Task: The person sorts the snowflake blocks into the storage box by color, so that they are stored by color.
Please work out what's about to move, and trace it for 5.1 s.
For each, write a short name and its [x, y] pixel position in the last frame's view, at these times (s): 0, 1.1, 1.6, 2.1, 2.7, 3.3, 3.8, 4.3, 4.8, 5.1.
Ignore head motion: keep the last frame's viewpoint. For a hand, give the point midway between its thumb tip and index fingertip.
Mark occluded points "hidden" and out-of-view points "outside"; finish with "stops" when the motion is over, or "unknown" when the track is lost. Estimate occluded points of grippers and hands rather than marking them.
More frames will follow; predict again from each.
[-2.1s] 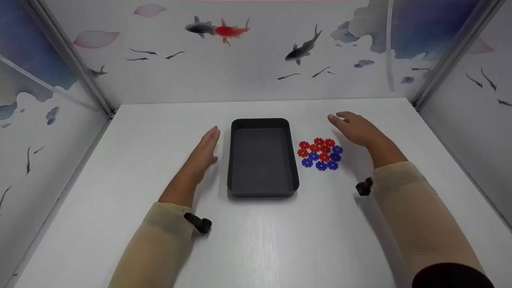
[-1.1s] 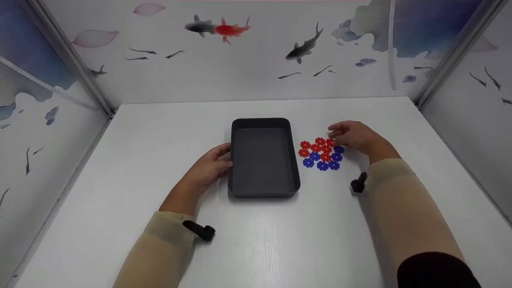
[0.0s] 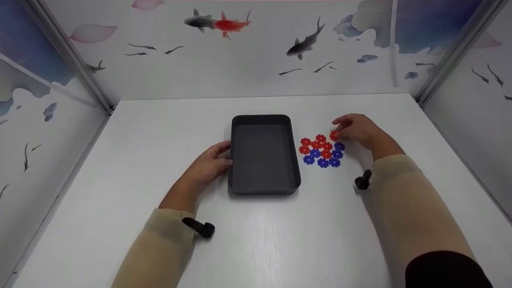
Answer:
red snowflake block: [334, 135] [256, 111] [243, 120] [242, 131] stops
right hand: [337, 131] [263, 107] [250, 115] [250, 126] [250, 126] [251, 108] [293, 105] [328, 115] [323, 132] [323, 136]

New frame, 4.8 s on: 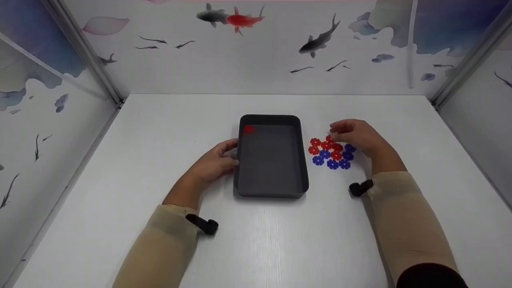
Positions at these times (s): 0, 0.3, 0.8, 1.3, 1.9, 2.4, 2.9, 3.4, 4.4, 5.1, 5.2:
red snowflake block: [330, 139] [330, 139] [330, 139] [331, 137] [332, 136] [323, 125] [293, 123] [267, 116] [259, 127] stops
right hand: [334, 133] [334, 136] [332, 137] [331, 136] [332, 136] [325, 124] [296, 118] [270, 112] [267, 125] [265, 117] [263, 112]

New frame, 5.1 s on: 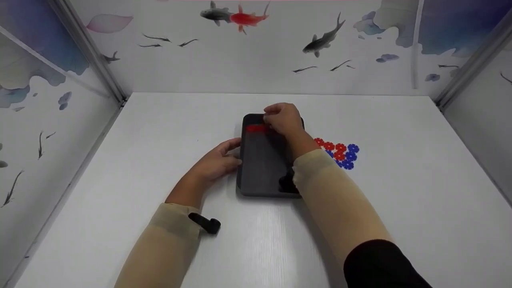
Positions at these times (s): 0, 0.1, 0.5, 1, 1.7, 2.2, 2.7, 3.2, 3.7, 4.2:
red snowflake block: [341, 147] [341, 147] [341, 147] [341, 147] [341, 147] [341, 147] [340, 147] [344, 137] [337, 125] [303, 126]
right hand: [268, 116] [266, 112] [286, 104] [333, 120] [345, 141] [342, 146] [341, 146] [346, 134] [343, 119] [309, 119]

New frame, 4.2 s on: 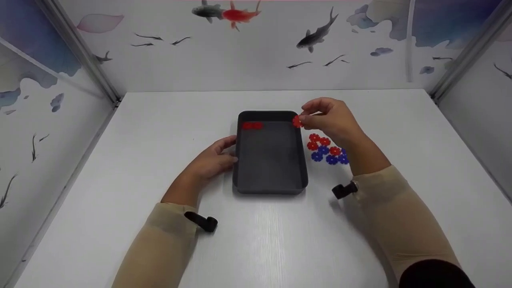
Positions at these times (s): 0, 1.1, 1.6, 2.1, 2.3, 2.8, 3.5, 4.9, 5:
red snowflake block: [298, 122] [269, 124] stops
right hand: [304, 115] [275, 118] [277, 119] [276, 119] [274, 115] [288, 103] [330, 130] [335, 148] [335, 147]

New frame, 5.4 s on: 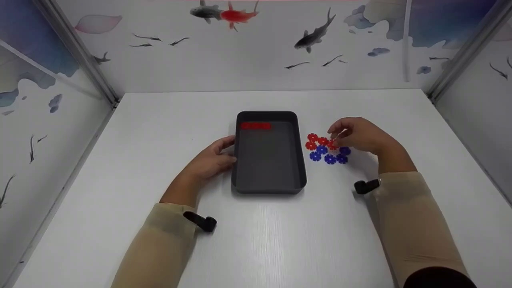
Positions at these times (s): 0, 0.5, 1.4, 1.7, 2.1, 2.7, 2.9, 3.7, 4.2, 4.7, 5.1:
red snowflake block: [333, 144] [311, 130] [277, 118] [276, 121] [276, 124] stops
right hand: [334, 140] [316, 126] [281, 114] [280, 116] [280, 117] [281, 114] [283, 112] [311, 115] [325, 125] [326, 135] [325, 140]

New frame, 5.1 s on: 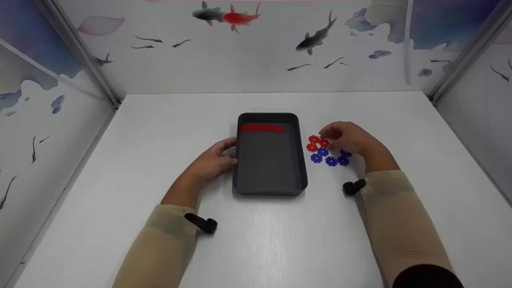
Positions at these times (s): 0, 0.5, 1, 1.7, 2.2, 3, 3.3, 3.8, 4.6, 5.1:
red snowflake block: [324, 142] [325, 141] [326, 137] [297, 125] [261, 121] [246, 130] [246, 135] stops
right hand: [326, 142] [327, 142] [328, 137] [301, 124] [265, 119] [250, 123] [252, 130] [254, 127] [253, 126] [256, 107]

